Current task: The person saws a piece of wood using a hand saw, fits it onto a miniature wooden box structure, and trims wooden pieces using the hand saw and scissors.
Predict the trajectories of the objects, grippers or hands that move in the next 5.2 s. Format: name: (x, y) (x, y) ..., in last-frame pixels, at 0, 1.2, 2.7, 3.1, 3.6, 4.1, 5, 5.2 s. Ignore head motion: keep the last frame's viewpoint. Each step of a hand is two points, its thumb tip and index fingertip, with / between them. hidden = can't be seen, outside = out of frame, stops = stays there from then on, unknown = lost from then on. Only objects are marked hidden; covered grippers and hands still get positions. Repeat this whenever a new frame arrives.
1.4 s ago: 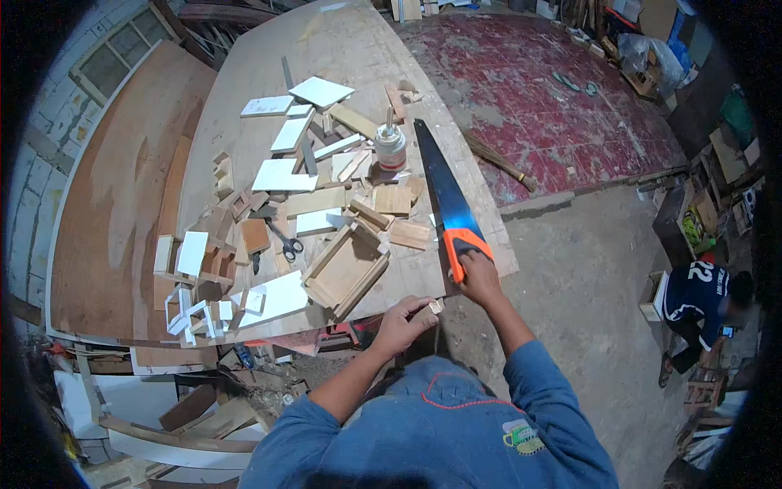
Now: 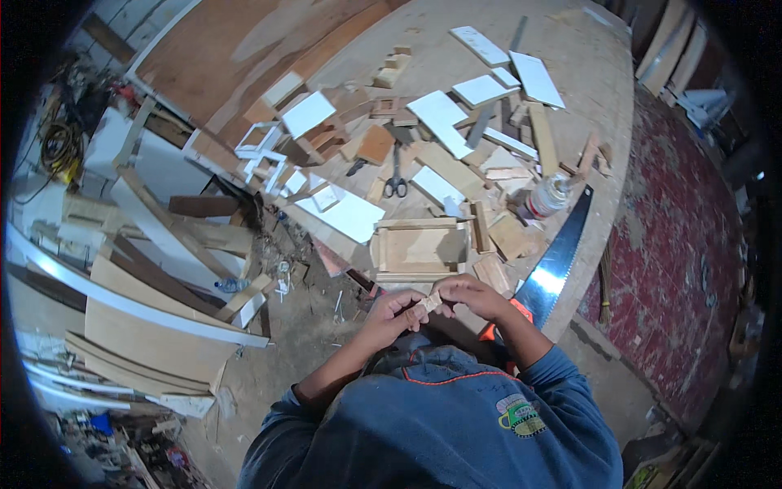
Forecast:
long wooden stick: (429, 303) (290, 228) (396, 345) (441, 352) (374, 317) (355, 253) (413, 240) (414, 241)
black-handled scissors: (396, 176) (397, 188) (409, 354) (486, 369) (516, 262) stops
left hand: (424, 308)/(431, 305) (284, 232)/(298, 225) (390, 351)/(400, 344) (439, 356)/(456, 346) (383, 275)/(394, 263) (334, 201)/(336, 192) (361, 251)/(363, 238) (363, 254)/(364, 240)
right hand: (441, 289)/(437, 303) (399, 217)/(396, 203) (415, 387)/(420, 363) (458, 377)/(486, 361) (516, 269)/(537, 255) (366, 282)/(362, 266) (464, 256)/(467, 226) (470, 251)/(473, 227)

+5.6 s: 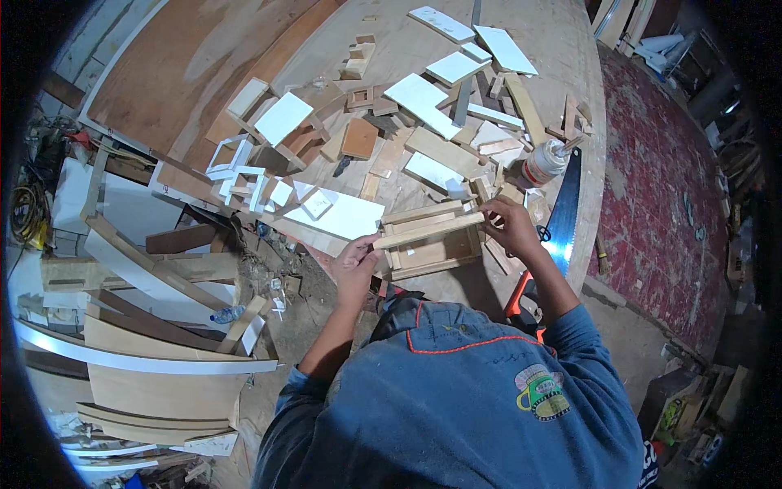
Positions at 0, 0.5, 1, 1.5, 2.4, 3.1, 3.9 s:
left hand: (378, 253)/(376, 235) (381, 256)/(381, 237) (391, 261)/(388, 237) (394, 257)/(390, 237) (388, 260)/(386, 240) (382, 256)/(388, 240) (378, 256)/(384, 240)
right hand: (484, 227)/(481, 210) (460, 237)/(446, 219) (457, 238)/(445, 223) (461, 235)/(448, 220) (483, 227)/(477, 210) (484, 226)/(479, 210) (483, 233)/(482, 202)

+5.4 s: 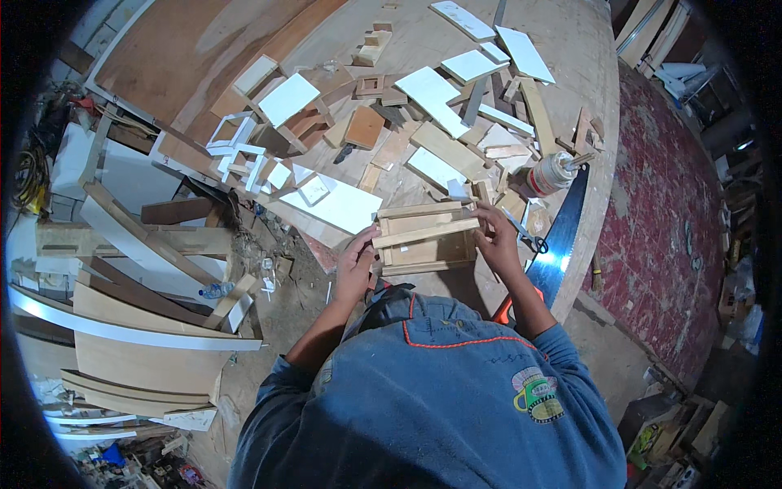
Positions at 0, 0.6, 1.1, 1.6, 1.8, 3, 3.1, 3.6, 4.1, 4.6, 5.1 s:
long wooden stick: (425, 233) (420, 228) (436, 221) (425, 225) (423, 229) (423, 235) (423, 235) (421, 237) (431, 234) (429, 234) (423, 235)
left hand: (370, 251)/(378, 233) (362, 248)/(368, 225) (379, 251)/(385, 225) (362, 260)/(377, 229) (371, 266)/(382, 238) (377, 250)/(378, 234) (378, 251)/(379, 234) (388, 256)/(388, 233) (385, 251)/(385, 234) stops
right hand: (475, 234)/(476, 208) (471, 235)/(474, 213) (461, 225)/(461, 195) (462, 188)/(461, 184) (465, 197)/(463, 200) (451, 240)/(445, 222) (451, 236)/(445, 224) (446, 240)/(439, 223) (489, 235)/(488, 201) (483, 238)/(479, 211) (477, 237)/(474, 217)

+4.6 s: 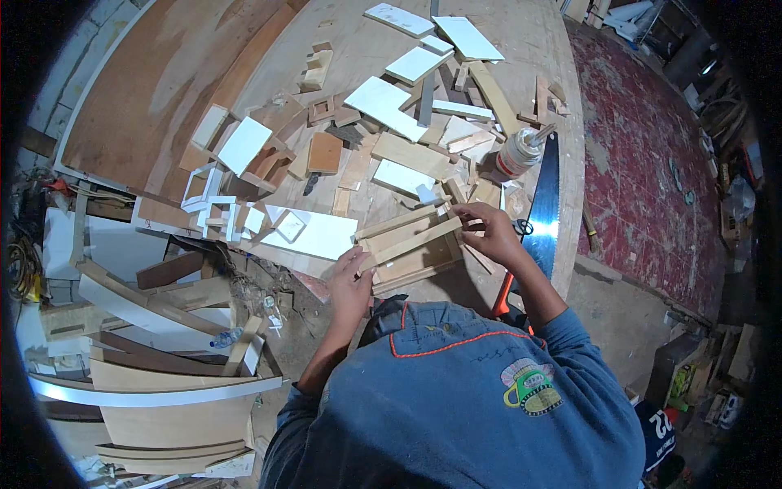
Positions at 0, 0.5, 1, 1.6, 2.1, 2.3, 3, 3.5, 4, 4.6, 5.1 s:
long wooden stick: (411, 243) (405, 246) (408, 245) (409, 245) (413, 241) (413, 238) (511, 196) (472, 193) stops
left hand: (369, 271)/(366, 254) (369, 274)/(359, 246) (367, 277)/(358, 246) (361, 281)/(355, 245) (363, 280)/(354, 245) (362, 279)/(342, 245) (378, 287)/(365, 258) (384, 289)/(372, 262) (386, 277)/(376, 262) (386, 272)/(378, 263) (385, 271)/(378, 268)
right hand: (464, 235)/(454, 209) (458, 236)/(450, 217) (455, 236)/(451, 217) (455, 236)/(451, 216) (455, 235)/(451, 216) (461, 233)/(455, 213) (552, 203)/(553, 193) (512, 211)/(515, 190) (459, 243)/(460, 225) stops

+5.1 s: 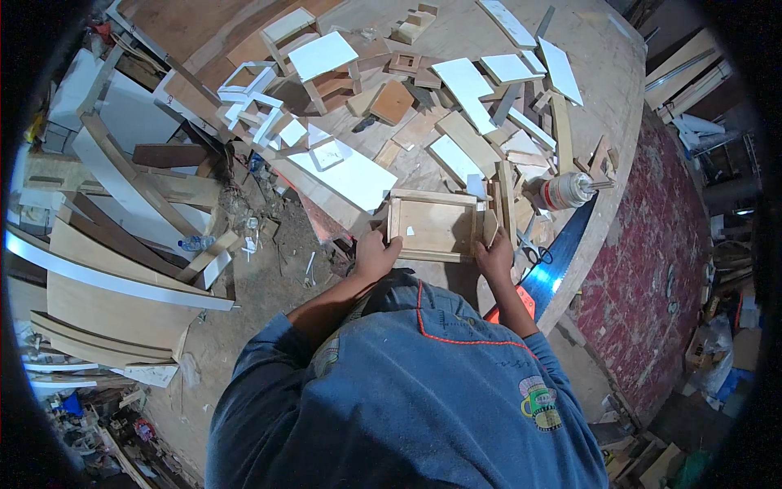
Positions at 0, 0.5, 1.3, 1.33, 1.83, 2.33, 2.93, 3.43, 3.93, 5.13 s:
long wooden stick: (507, 199) (507, 199) (501, 200) (503, 199) (523, 195) (447, 218) (435, 220) (435, 221) (443, 219) (445, 218)
left hand: (398, 239)/(391, 233) (402, 241)/(394, 235) (400, 251)/(391, 225) (396, 253)/(387, 224) (360, 237)/(349, 205) (367, 230)/(372, 206) (374, 234)/(378, 208) (397, 230)/(399, 205) (393, 227)/(397, 208) (389, 229)/(384, 196)
right hand: (477, 240)/(482, 230) (473, 240)/(481, 228) (485, 251)/(494, 232) (492, 249)/(502, 231) (523, 237)/(529, 223) (504, 240)/(500, 224) (491, 234)/(483, 215) (488, 236)/(483, 217) (493, 246)/(504, 203) (499, 236)/(501, 215)

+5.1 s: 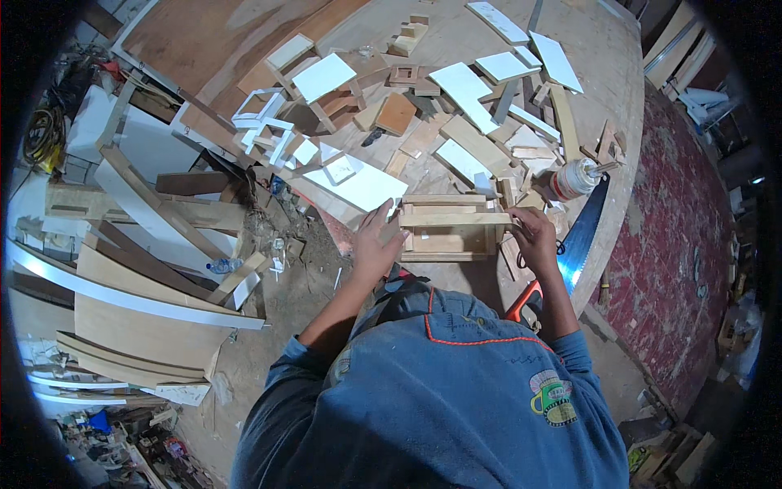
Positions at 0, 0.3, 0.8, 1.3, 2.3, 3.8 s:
long wooden stick: (455, 219) (457, 222) (457, 219) (455, 218) (455, 218) (484, 217)
left hand: (402, 234)/(394, 203) (398, 248)/(391, 219) (401, 247)/(395, 219) (401, 248)/(395, 219) (399, 248)/(394, 220) (491, 207)/(483, 206)

